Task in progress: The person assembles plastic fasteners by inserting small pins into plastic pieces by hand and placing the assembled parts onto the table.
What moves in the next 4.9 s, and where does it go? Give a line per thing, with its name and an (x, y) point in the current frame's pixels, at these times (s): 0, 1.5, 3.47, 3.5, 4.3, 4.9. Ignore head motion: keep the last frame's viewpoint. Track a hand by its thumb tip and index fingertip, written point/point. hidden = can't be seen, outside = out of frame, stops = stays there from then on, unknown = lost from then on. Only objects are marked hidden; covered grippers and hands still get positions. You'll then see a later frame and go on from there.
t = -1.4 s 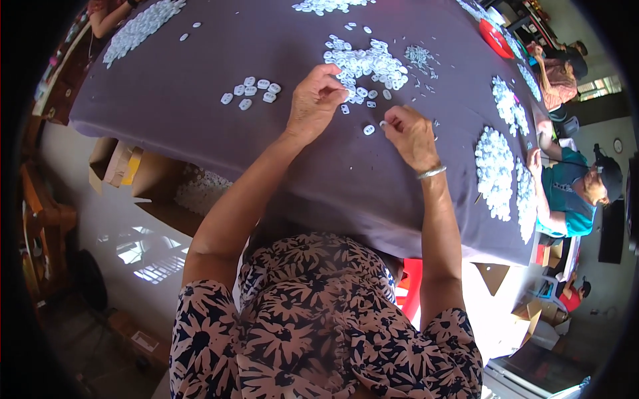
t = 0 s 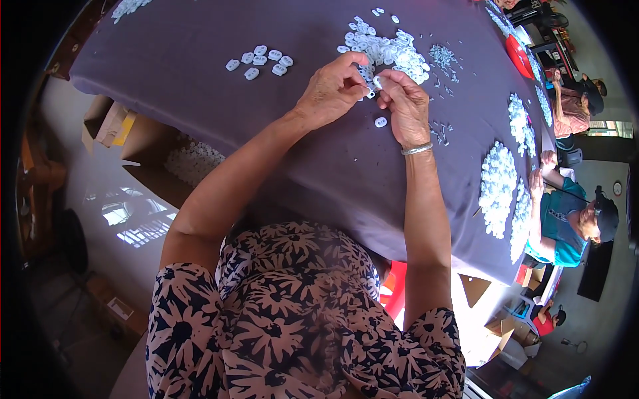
white oval plastic fastener piece: (377, 83) (375, 92) hidden hidden hidden (277, 75)
white oval plastic fastener piece: (380, 122) (380, 122) (380, 122) (380, 122) (376, 103) (374, 95)
left hand: (364, 89)/(367, 66) (370, 88)/(372, 73) (298, 46)/(301, 46) (291, 44)/(294, 43) (306, 59)/(323, 49) (365, 98)/(374, 78)
right hand: (385, 81)/(381, 74) (366, 98)/(373, 84) (434, 76)/(429, 80) (432, 76)/(428, 81) (375, 107)/(380, 104) (377, 100)/(377, 99)

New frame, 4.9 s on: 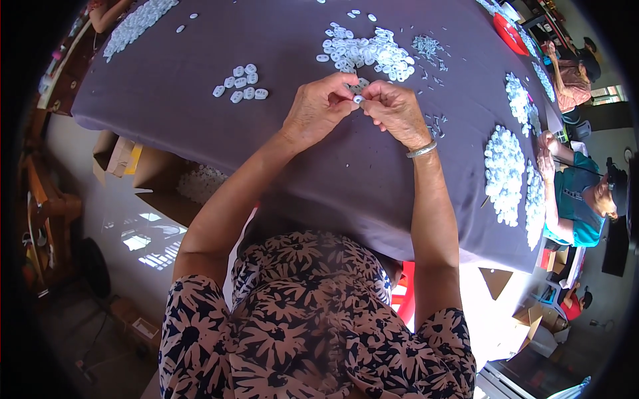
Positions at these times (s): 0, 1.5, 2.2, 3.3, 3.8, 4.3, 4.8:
white oval plastic fastener piece: (358, 99) (345, 90) (354, 99) (350, 101) (353, 99) (346, 98) (342, 98)
left hand: (351, 102)/(357, 82) (340, 93)/(346, 83) (352, 102)/(352, 84) (350, 99)/(355, 81) (349, 96)/(350, 78) (341, 92)/(338, 71) (337, 96)/(335, 73)
right hand: (363, 103)/(363, 102) (377, 93)/(377, 88) (360, 97)/(358, 99) (357, 99)/(356, 99) (357, 96)/(360, 95) (353, 93)/(354, 96) (351, 96)/(351, 98)

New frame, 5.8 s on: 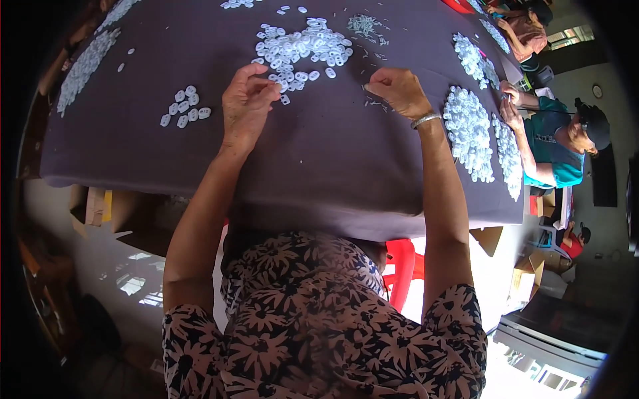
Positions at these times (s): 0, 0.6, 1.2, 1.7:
white oval plastic fastener piece: (279, 90) (295, 86) (302, 90) (302, 90)
left hand: (279, 85)/(267, 69) (294, 87)/(287, 68) stops
right hand: (369, 83)/(374, 82) (327, 72)/(325, 71) (303, 79)/(302, 82) (305, 78)/(302, 82)

